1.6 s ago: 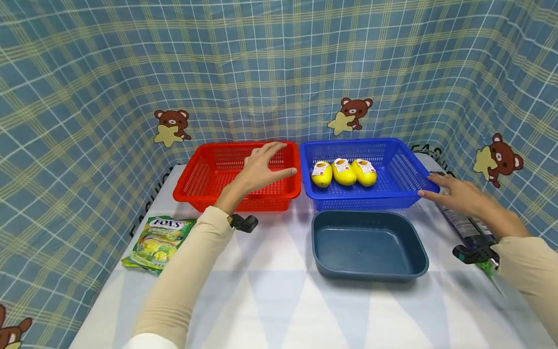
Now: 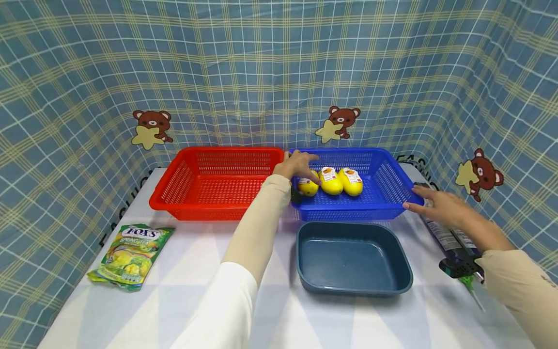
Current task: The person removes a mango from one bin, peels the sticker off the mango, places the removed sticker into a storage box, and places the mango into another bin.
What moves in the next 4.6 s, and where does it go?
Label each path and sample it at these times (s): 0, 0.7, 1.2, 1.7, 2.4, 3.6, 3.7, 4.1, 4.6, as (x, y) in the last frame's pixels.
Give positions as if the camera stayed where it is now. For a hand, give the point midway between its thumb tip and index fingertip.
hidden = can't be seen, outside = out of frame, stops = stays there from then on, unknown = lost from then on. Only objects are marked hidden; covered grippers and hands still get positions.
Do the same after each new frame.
yellow mango: (309, 184) (310, 183) (311, 185) (315, 176) (305, 164) (269, 220) (267, 226) (262, 254) (258, 260)
white fruit sticker: (304, 179) hidden hidden (311, 169) (300, 160) (261, 216) (259, 224) (254, 252) (251, 256)
left hand: (318, 170) (308, 182) (308, 184) (313, 174) (304, 164) (269, 219) (267, 226) (264, 252) (259, 258)

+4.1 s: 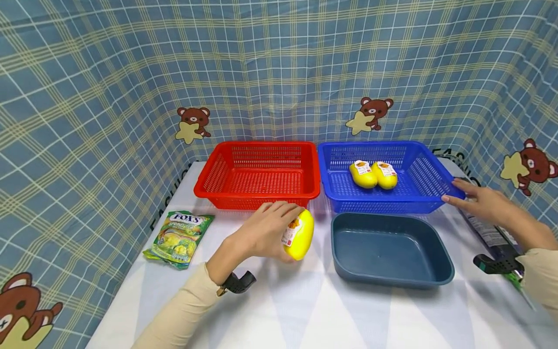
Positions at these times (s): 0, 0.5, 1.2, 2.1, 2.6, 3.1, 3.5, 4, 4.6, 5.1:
white fruit sticker: (292, 232) (288, 236) (289, 239) (294, 232) (294, 232) (290, 230) (291, 221) (324, 209) (354, 235) (353, 240)
right hand: (450, 188) (450, 186) (428, 190) (322, 228) (296, 243) (292, 244) (295, 231) (333, 212) (354, 241) (352, 240)

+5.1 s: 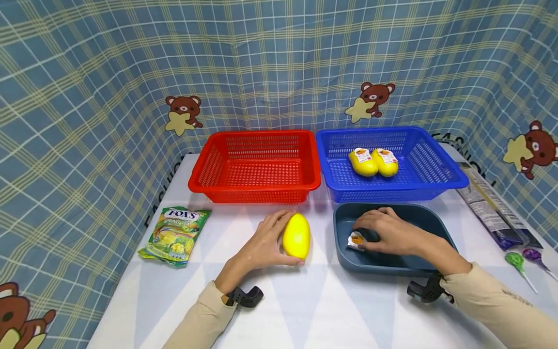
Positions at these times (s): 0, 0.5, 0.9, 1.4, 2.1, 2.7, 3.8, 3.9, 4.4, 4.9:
left hand: (296, 237) (297, 237) (297, 236) (297, 236) (292, 236) (291, 237) (284, 223) (277, 213) (225, 178) (204, 177)
right hand: (354, 238) (354, 243) (356, 247) (353, 226) (317, 228) (299, 234) (295, 237) (295, 237) unknown

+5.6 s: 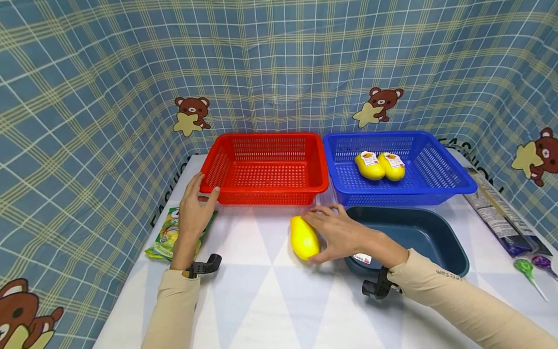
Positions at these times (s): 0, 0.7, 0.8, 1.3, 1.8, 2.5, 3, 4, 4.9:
yellow mango: (304, 238) (303, 235) (303, 233) (297, 211) (284, 194) (267, 176) (261, 165) (250, 161) (240, 173)
right hand: (302, 240) (302, 237) (302, 234) (297, 213) (285, 195) (267, 177) (260, 167) (246, 163) (236, 173)

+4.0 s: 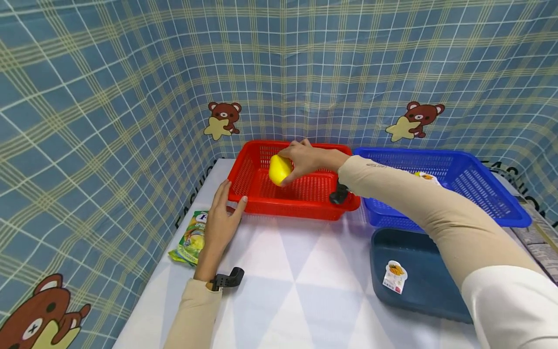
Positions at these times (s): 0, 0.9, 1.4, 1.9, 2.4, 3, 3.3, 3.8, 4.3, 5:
yellow mango: (280, 170) (268, 180) (263, 175) stops
right hand: (276, 171) (264, 179) (261, 176) (267, 171) (284, 157) (309, 173) (326, 177) (356, 183) (382, 190) (424, 197)

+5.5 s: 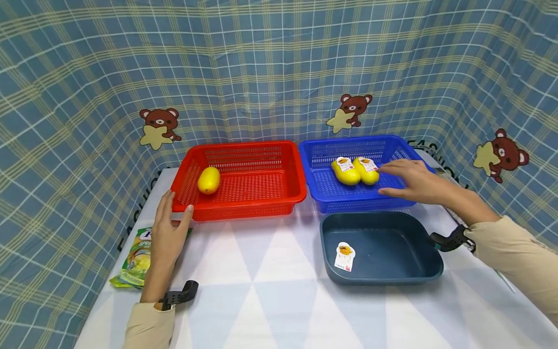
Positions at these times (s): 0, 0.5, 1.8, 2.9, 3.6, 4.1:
left hand: (178, 200) (179, 199) (180, 193) (319, 135) (348, 146) (340, 163)
right hand: (378, 183) (400, 180) (430, 181) stops

